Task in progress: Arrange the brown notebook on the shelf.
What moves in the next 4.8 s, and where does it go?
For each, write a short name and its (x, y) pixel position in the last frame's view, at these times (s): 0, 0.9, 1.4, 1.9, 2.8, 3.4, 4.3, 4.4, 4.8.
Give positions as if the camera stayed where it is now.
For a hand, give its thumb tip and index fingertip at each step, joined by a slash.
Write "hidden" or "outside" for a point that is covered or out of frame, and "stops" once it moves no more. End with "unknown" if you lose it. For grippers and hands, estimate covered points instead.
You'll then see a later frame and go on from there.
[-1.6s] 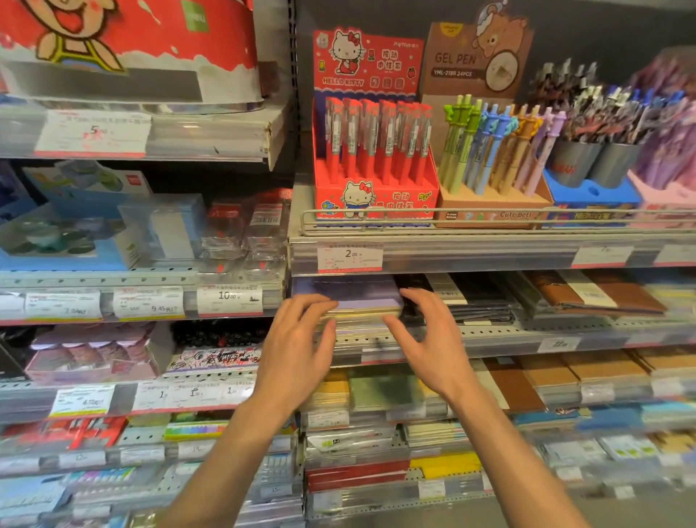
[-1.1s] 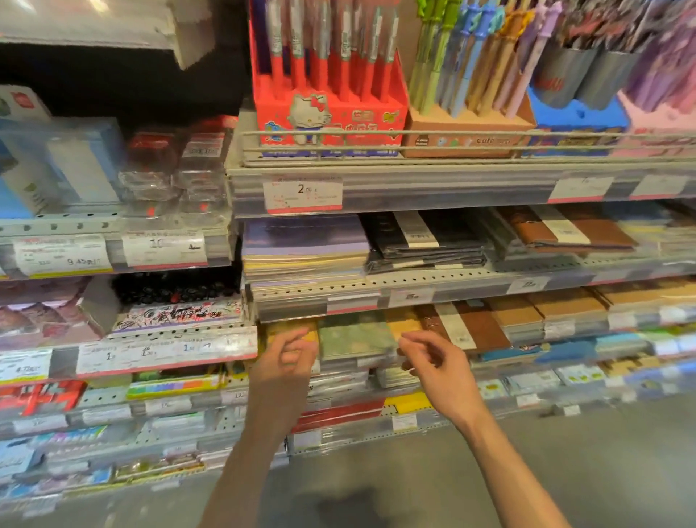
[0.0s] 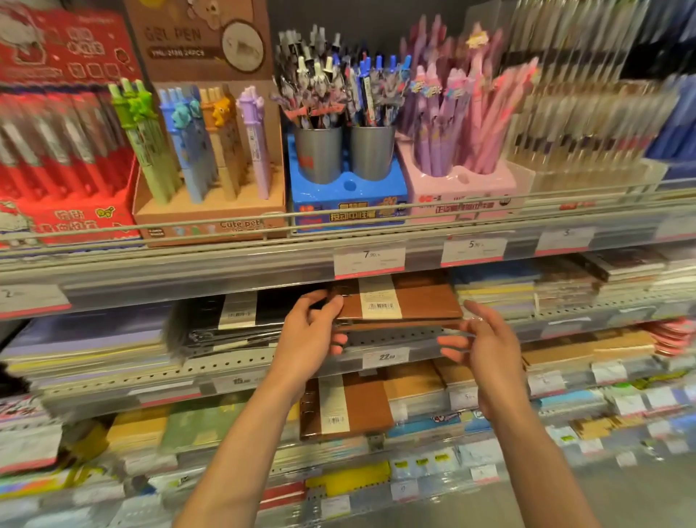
brown ring-binder notebook: (394, 299) (394, 300) (321, 315) (253, 323) (263, 316) (264, 309) (248, 301) stops
left hand: (338, 296)/(328, 288) (347, 298)/(340, 286) (261, 322)/(249, 301) (179, 336)/(175, 320) (214, 344)/(193, 319) (212, 331)/(190, 313) (276, 411)/(278, 402) (292, 410)/(292, 399) (308, 414)/(303, 398)
right hand: (479, 321)/(464, 300) (454, 307)/(461, 293) (379, 314)/(388, 296) (306, 330)/(320, 314) (292, 332)/(310, 306) (287, 324)/(305, 304) (386, 389)/(388, 388) (390, 397)/(392, 396) (382, 403)/(386, 397)

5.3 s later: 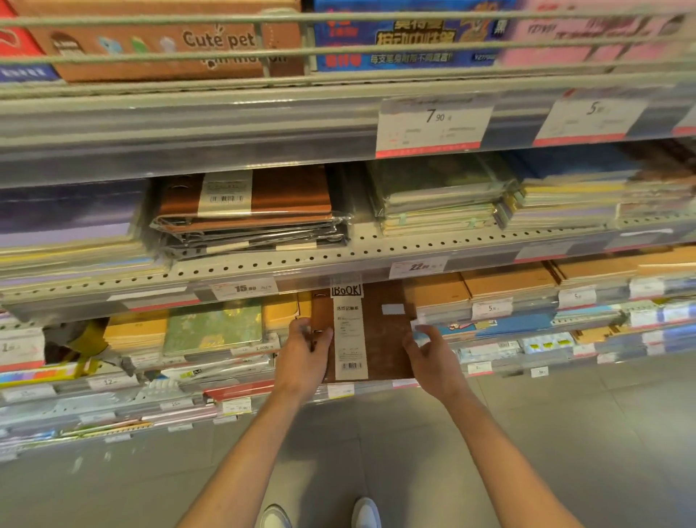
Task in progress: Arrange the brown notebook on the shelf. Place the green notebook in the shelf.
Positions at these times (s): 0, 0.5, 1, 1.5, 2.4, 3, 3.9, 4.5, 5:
brown ring-binder notebook: (362, 330) (366, 347) (399, 381) (415, 389) (260, 267) (229, 238) (249, 195) stops
left hand: (326, 328)/(312, 317) (331, 353)/(321, 334) (369, 379)/(354, 369) (373, 379)/(354, 366) (160, 270)/(158, 220) (147, 263)/(140, 214) (176, 211)/(166, 186) (131, 305)/(135, 300) (169, 344)/(163, 330)
right hand: (405, 334)/(413, 327) (403, 343)/(399, 336) (440, 402)/(442, 382) (473, 419)/(487, 402) (357, 237)/(376, 226) (316, 279)/(354, 231) (295, 211)/(324, 176) (322, 266)/(358, 234) (256, 344)/(264, 334)

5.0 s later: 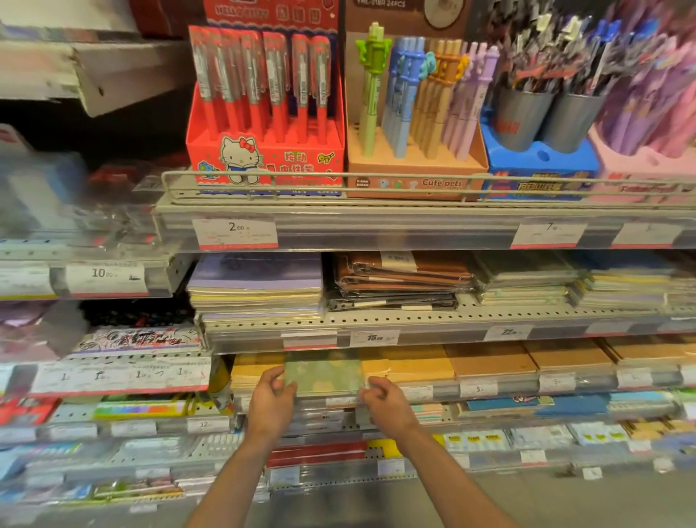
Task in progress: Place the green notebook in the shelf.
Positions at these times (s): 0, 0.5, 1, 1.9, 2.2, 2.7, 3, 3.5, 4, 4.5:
green patterned notebook: (324, 376) (336, 389) (338, 399) (437, 392) (494, 348) (574, 323) (588, 302) (588, 280) (582, 271) (558, 264)
left hand: (293, 384)/(285, 372) (307, 383)/(298, 387) (308, 384)/(302, 392) (398, 397)/(394, 389) (452, 356)/(443, 344) (534, 307)/(531, 307) (559, 315)/(522, 273) (552, 292)/(526, 264) (552, 288)/(524, 258) (532, 272)/(513, 271)
right hand: (363, 392)/(365, 385) (370, 393)/(368, 401) (370, 387)/(377, 384) (469, 420)/(482, 422) (524, 375)/(524, 366) (609, 320)/(598, 316) (618, 276)/(613, 270) (624, 293)/(621, 273) (609, 284)/(610, 256) (577, 265)/(572, 255)

